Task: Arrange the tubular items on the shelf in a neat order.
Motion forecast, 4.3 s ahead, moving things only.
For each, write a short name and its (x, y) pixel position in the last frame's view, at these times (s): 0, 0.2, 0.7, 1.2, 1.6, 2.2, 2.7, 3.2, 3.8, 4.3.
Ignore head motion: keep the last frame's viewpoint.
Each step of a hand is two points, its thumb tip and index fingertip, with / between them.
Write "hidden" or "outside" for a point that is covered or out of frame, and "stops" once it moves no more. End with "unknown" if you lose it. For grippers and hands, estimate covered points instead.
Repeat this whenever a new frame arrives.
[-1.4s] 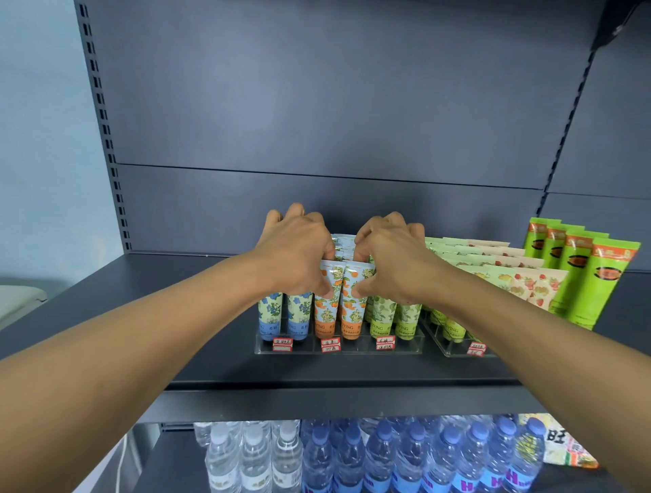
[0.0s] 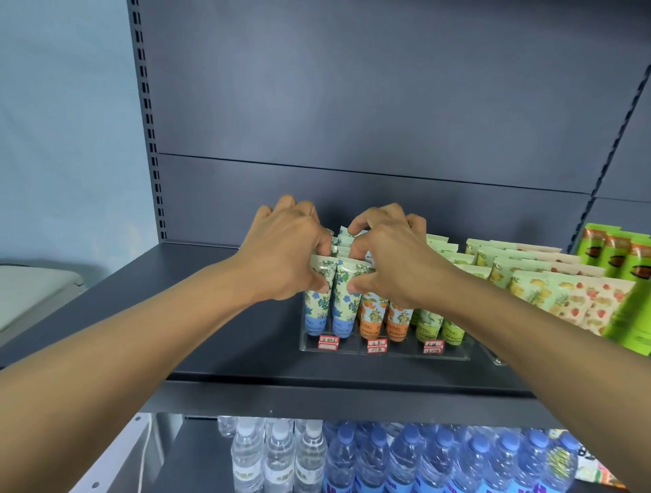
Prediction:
left hand: (334, 283)/(331, 252) (336, 284)/(331, 253) (336, 284)/(327, 261) (324, 230)/(321, 225) (320, 260)/(321, 251) (322, 262)/(320, 255) (313, 236)/(317, 225) (321, 250)/(320, 244) (321, 252)/(321, 245) (309, 240)/(317, 227)
right hand: (341, 283)/(350, 263) (341, 280)/(348, 260) (338, 283)/(348, 260) (364, 217)/(358, 224) (340, 257)/(343, 250) (342, 259)/(344, 253) (359, 225)/(351, 228) (345, 244)/(346, 242) (339, 245)/(339, 243) (338, 235)/(342, 227)

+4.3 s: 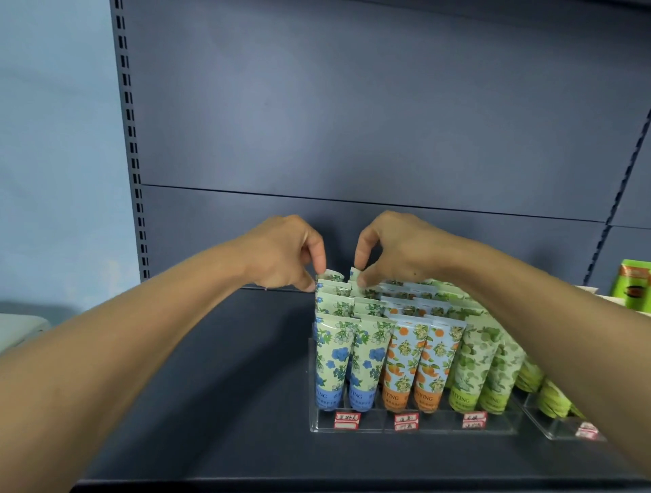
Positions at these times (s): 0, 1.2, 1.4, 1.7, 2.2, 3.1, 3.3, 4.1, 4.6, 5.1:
clear tray of blue, orange and green tubes: (413, 382) (413, 382) (413, 382) (413, 382) (413, 382) (413, 382) (413, 382) (409, 383) (408, 383) (390, 375)
orange fruit print tube: (403, 362) (403, 362) (403, 362) (403, 362) (403, 362) (403, 362) (403, 362) (389, 356) (389, 355) (370, 345)
orange fruit print tube: (436, 364) (436, 364) (436, 364) (436, 364) (436, 364) (436, 364) (436, 364) (422, 357) (422, 356) (403, 347)
blue flower print tube: (333, 362) (333, 362) (333, 362) (333, 362) (333, 362) (333, 362) (333, 362) (327, 357) (326, 356) (305, 344)
blue flower print tube: (368, 363) (368, 363) (368, 363) (368, 363) (368, 363) (368, 363) (368, 363) (358, 354) (358, 354) (337, 344)
left hand: (317, 286)/(325, 270) (326, 291)/(326, 285) (325, 291)/(326, 283) (324, 291)/(324, 284) (320, 291)/(320, 273) (339, 409)/(288, 352) (354, 439)/(295, 382) (334, 405)/(303, 383) (334, 405)/(305, 385) (348, 414)/(280, 359)
right hand: (351, 281)/(355, 270) (346, 282)/(344, 278) (348, 282)/(346, 277) (348, 279)/(346, 267) (410, 243)/(397, 236) (562, 431)/(562, 370) (538, 453)/(539, 390) (499, 424)/(507, 407) (505, 422)/(508, 409) outside

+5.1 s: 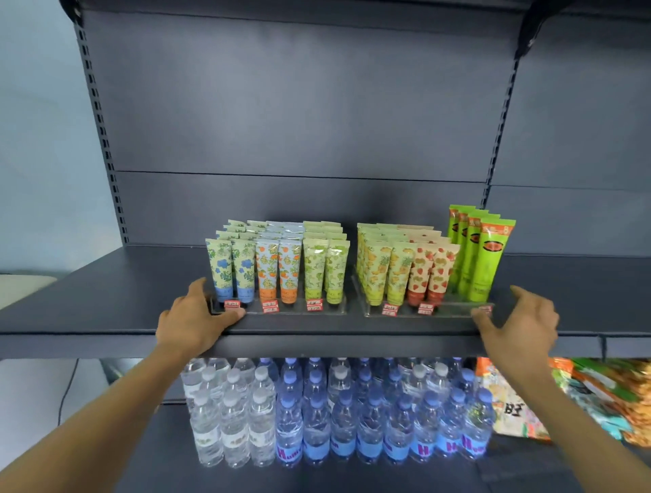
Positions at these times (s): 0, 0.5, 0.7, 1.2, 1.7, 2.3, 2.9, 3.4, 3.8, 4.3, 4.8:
left hand: (242, 307)/(202, 278) (249, 314)/(225, 293) (250, 316)/(229, 292) (253, 312)/(231, 288) (254, 310)/(236, 285) (256, 309)/(234, 285) (264, 306)/(237, 284) (264, 304)/(237, 285) (266, 303)/(237, 286) (260, 300)/(230, 286) (261, 301)/(228, 286)
right hand: (474, 315)/(510, 296) (471, 307)/(466, 295) (479, 306)/(467, 292) (480, 307)/(464, 289) (466, 305)/(465, 289) (469, 300)/(461, 287) (454, 298)/(459, 288) (457, 295)/(457, 291) (455, 304)/(458, 289) (462, 297)/(461, 297) (460, 301)/(465, 299)

